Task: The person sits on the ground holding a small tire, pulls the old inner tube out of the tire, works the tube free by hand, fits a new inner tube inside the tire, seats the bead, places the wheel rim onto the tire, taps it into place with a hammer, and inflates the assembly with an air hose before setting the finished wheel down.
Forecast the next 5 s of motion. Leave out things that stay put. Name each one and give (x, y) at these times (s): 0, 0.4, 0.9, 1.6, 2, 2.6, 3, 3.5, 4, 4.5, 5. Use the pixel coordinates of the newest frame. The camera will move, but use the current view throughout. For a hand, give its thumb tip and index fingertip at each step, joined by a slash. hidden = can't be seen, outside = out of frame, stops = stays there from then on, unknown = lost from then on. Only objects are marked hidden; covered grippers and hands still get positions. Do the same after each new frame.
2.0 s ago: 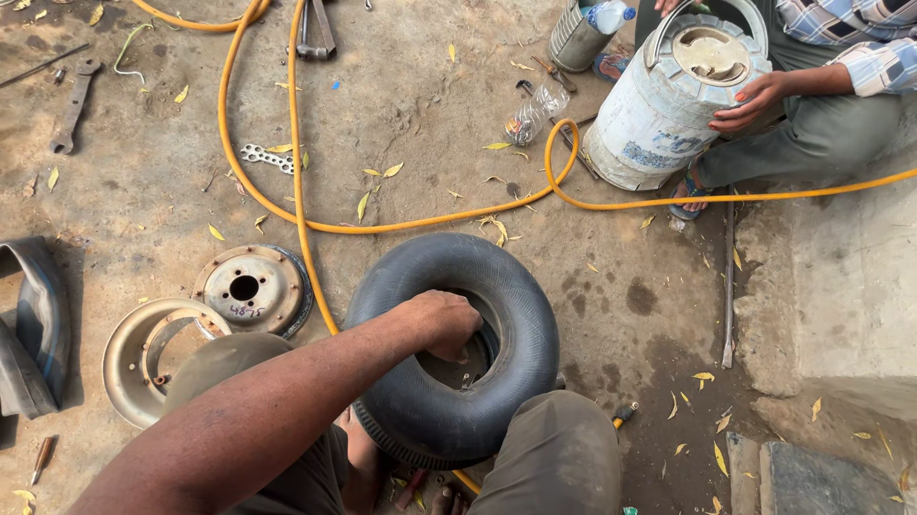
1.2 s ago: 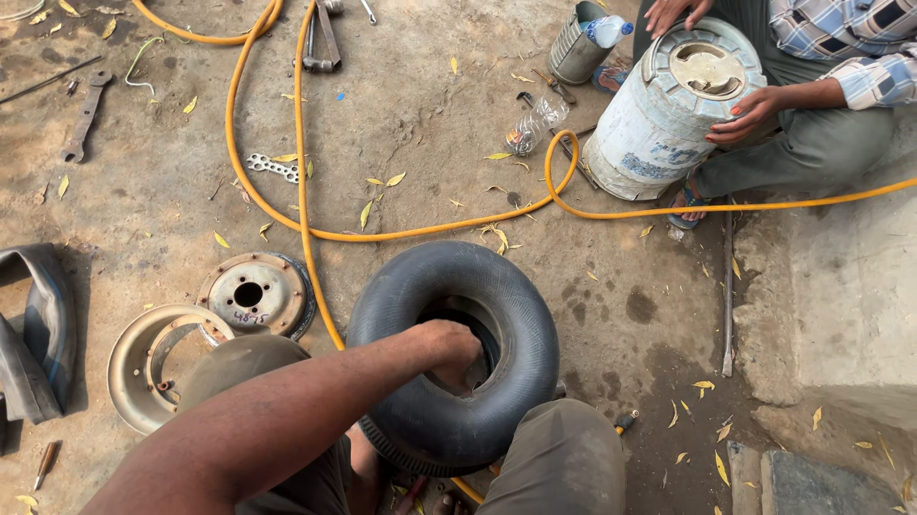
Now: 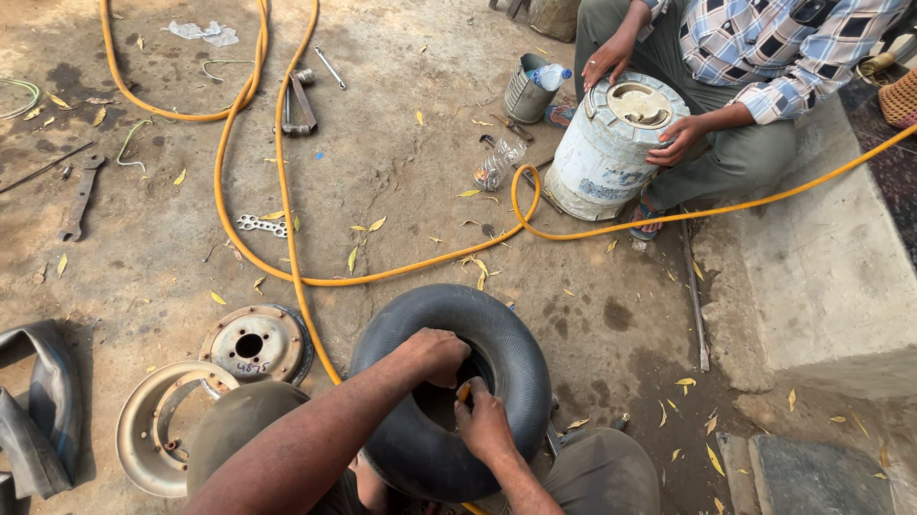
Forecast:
black rubber inner tube: (450, 389) (462, 381) (476, 373) (486, 358) (486, 357) (488, 353) (487, 345) stops
small orange-handled valve tool: (464, 391) (478, 388) (493, 384) (501, 370) (499, 369) (498, 364) (496, 359) stops
left hand: (448, 381)/(455, 364) (464, 381)/(472, 362) (490, 384)/(479, 382) (502, 368)/(495, 365) (503, 369)/(486, 367) (504, 361)/(502, 352) (503, 354)/(486, 350) (504, 358)/(485, 352) (506, 357)/(499, 350) (501, 355)/(486, 348) (504, 348)/(488, 347)
right hand: (459, 404)/(464, 394) (475, 399)/(477, 391) (485, 395)/(488, 385) (487, 378)/(495, 375) (488, 383)/(496, 371) (491, 377)/(497, 368) (490, 373)/(492, 365) (491, 372)/(493, 364) (491, 370)/(496, 360) stops

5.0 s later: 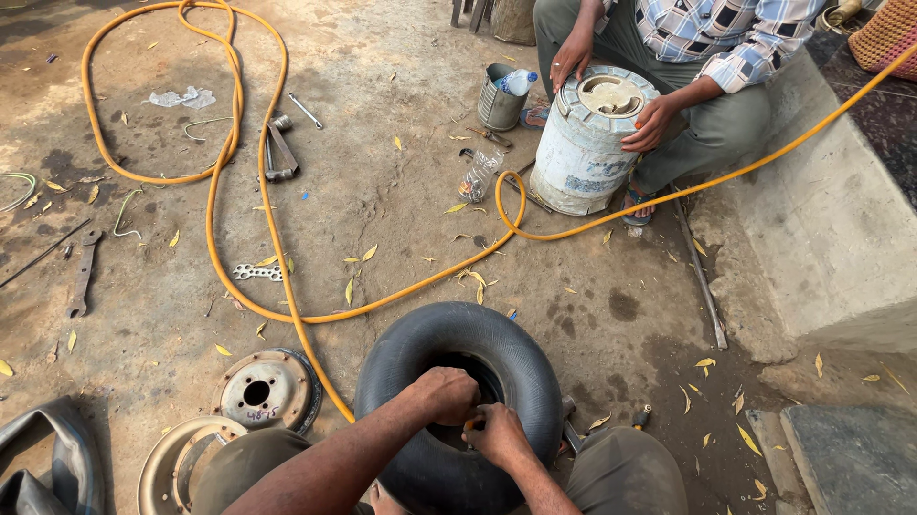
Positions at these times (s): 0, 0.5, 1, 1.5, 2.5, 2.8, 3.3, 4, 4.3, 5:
black rubber inner tube: (457, 408) (457, 409) (460, 407) (463, 404) (468, 387) (476, 359) (502, 325) (488, 285) (486, 276) (480, 276)
small orange-handled valve tool: (471, 421) (474, 420) (476, 419) (479, 418) (693, 358) (696, 469) (617, 402) (619, 354) stops
left hand: (478, 415)/(459, 414) (472, 424)/(459, 411) (473, 414)/(459, 416) (483, 412)/(480, 402) (508, 381)/(497, 351) (489, 383)/(473, 363) (514, 343)/(507, 318) (535, 248)/(533, 240) (529, 267)/(528, 259) (516, 282)/(510, 268)
right hand: (468, 441)/(473, 421) (469, 432)/(473, 427) (469, 431)/(475, 420) (472, 431)/(477, 418) (655, 352)/(658, 347) (670, 462)/(679, 475) (627, 397)/(636, 407) (550, 240)/(550, 232) (467, 312)/(468, 286) (439, 304)/(445, 295)

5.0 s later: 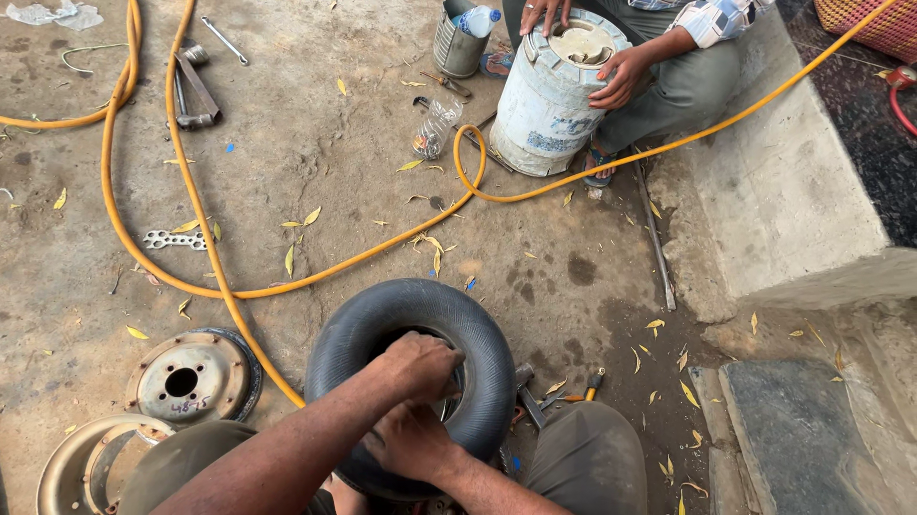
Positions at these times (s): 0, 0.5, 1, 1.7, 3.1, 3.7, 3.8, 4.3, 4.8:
black rubber inner tube: (410, 386) (412, 387) (411, 389) (403, 379) (427, 359) (432, 389) (431, 393) stops
left hand: (454, 396)/(448, 371) (444, 406)/(446, 394) (446, 390)/(445, 381) (463, 381)/(460, 354) (501, 313)/(503, 289) (426, 301)/(422, 273) (423, 301)/(419, 271) (422, 303)/(418, 273) (416, 304)/(410, 275)
right hand: (357, 432)/(367, 413) (369, 433)/(383, 402) (354, 442)/(375, 416) (361, 418)/(379, 407) (381, 393)/(407, 409) (378, 424)/(407, 437) (377, 427)/(407, 443) stops

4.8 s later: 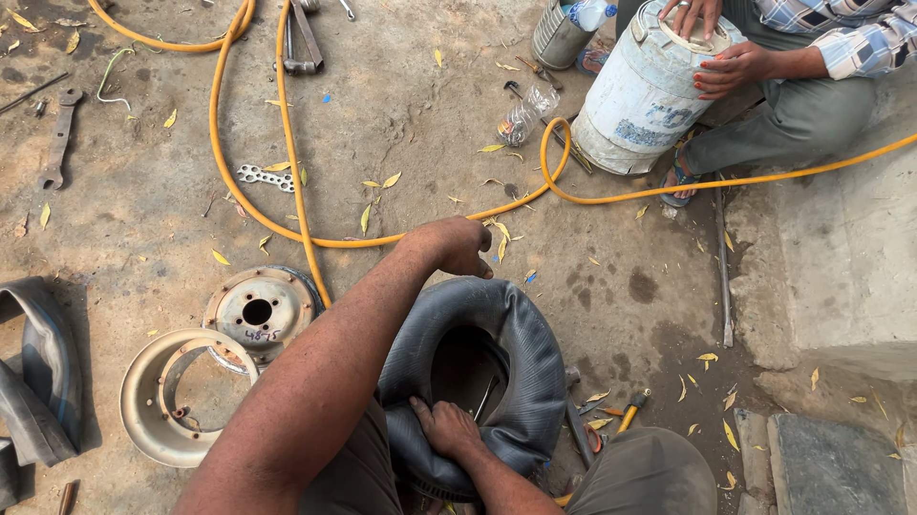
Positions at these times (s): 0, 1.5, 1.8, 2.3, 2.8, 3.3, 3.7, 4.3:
black rubber inner tube: (471, 385) (525, 360) (528, 365) (529, 370) (527, 366) (522, 374) (517, 374) (514, 382)
left hand: (487, 281)/(483, 248) (507, 277)/(501, 243) (496, 276)/(501, 244) (512, 275)/(507, 246) (515, 277)/(512, 247) (512, 275)/(507, 246) (518, 275)/(514, 246) (516, 280)/(501, 259)
right hand: (413, 400)/(435, 431) (439, 424)/(450, 385) (450, 438)/(462, 411) (438, 436)/(451, 423) (437, 383)/(455, 370) (431, 412)/(447, 388) (428, 377)/(432, 383) (439, 351)/(470, 376)

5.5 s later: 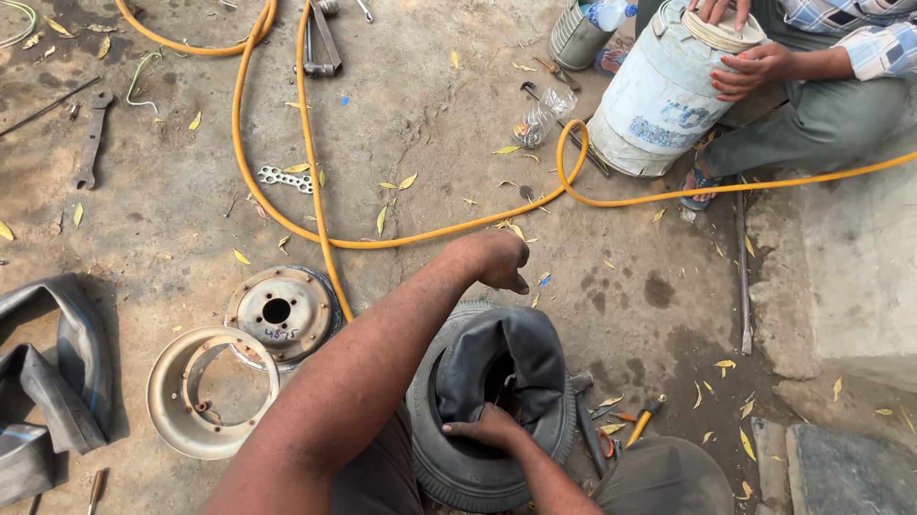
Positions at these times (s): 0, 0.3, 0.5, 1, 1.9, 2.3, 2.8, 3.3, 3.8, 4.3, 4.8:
left hand: (522, 294)/(514, 271) (526, 296)/(518, 272) (520, 293)/(516, 269) (526, 293)/(523, 268) (519, 290)/(515, 267) (515, 291)/(513, 265) (517, 296)/(515, 268) (525, 293)/(523, 267) (533, 284)/(525, 263) (543, 261)/(541, 239) (544, 262)/(542, 237)
right hand: (446, 430)/(479, 413) (456, 428)/(474, 416) (451, 441)/(470, 433) (449, 387)/(473, 378) (447, 415)/(470, 412) (439, 405)/(449, 396) (467, 376)/(469, 392) (441, 396)/(432, 413) (455, 354)/(453, 369) (444, 358)/(449, 365) (463, 436)/(500, 430)

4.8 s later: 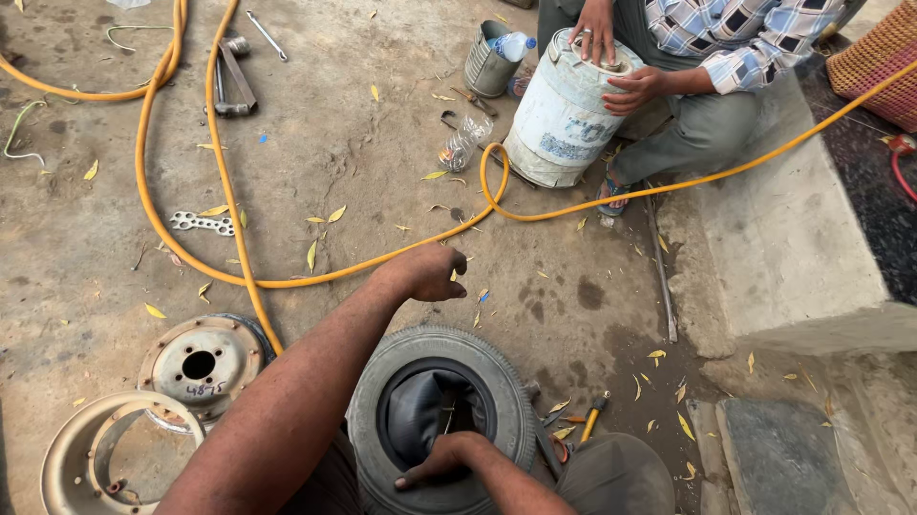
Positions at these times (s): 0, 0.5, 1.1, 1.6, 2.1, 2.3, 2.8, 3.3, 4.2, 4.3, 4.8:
black rubber inner tube: (433, 409) (423, 420) (423, 423) (436, 419) (427, 420) (428, 419) (430, 408) (437, 413) (436, 400) (435, 401) (412, 343)
small grey treaded tire: (441, 422) (441, 422) (441, 422) (441, 422) (441, 422) (441, 422) (441, 422) (441, 422) (441, 422) (441, 422) (431, 362)
left hand: (461, 297)/(458, 271) (460, 294)/(462, 274) (453, 285)/(453, 269) (455, 298)/(456, 279) (466, 287)/(477, 253) (474, 271)/(476, 245) (470, 282)/(468, 262) (480, 287)/(485, 252) (454, 298)/(453, 273) (456, 300)/(454, 276) (459, 305)/(461, 278)
right hand: (403, 487)/(445, 472) (392, 427)/(400, 449) (385, 442)/(407, 439) (391, 423)/(405, 438) (434, 372)/(434, 390) (423, 368)/(431, 393) (454, 355)/(432, 358) (440, 350)/(447, 367) (389, 394)/(392, 418) (376, 404)/(396, 420) (399, 430)/(421, 389)

